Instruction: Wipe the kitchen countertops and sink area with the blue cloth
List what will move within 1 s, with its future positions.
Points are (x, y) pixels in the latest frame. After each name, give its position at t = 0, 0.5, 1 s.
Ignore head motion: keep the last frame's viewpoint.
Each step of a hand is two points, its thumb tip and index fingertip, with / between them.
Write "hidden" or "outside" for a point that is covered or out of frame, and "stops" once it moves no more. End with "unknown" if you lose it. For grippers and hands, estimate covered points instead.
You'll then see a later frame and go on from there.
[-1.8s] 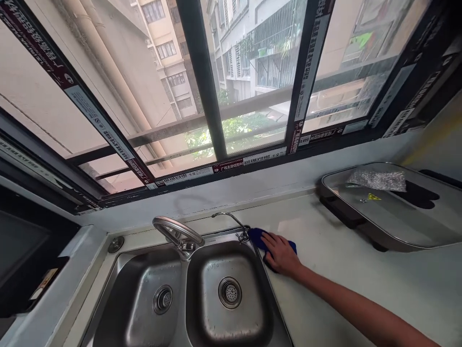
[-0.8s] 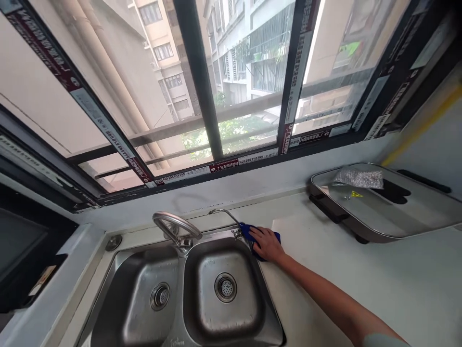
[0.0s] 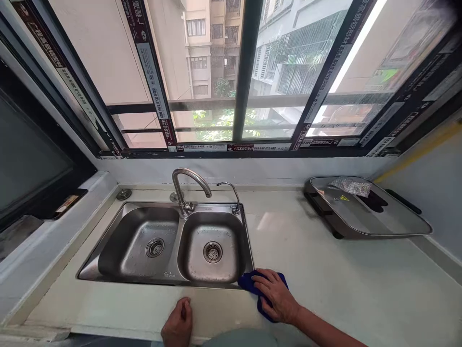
blue cloth: (263, 288) (255, 248) (257, 255)
right hand: (267, 299)/(253, 287) (251, 249)/(246, 245) (250, 258)/(245, 253)

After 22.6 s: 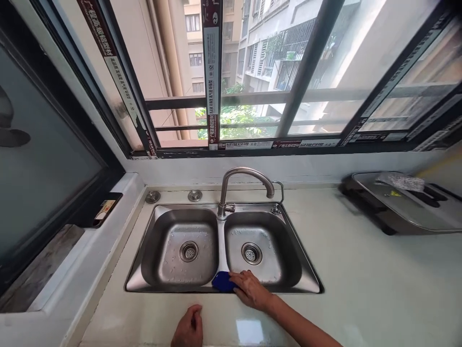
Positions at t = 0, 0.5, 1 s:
blue cloth: (224, 281) (267, 276) (321, 274)
left hand: (194, 316)/(199, 310) (260, 309)/(248, 285) (314, 285)/(295, 275)
right hand: (236, 291)/(228, 283) (281, 275)/(275, 265) (344, 273)/(327, 272)

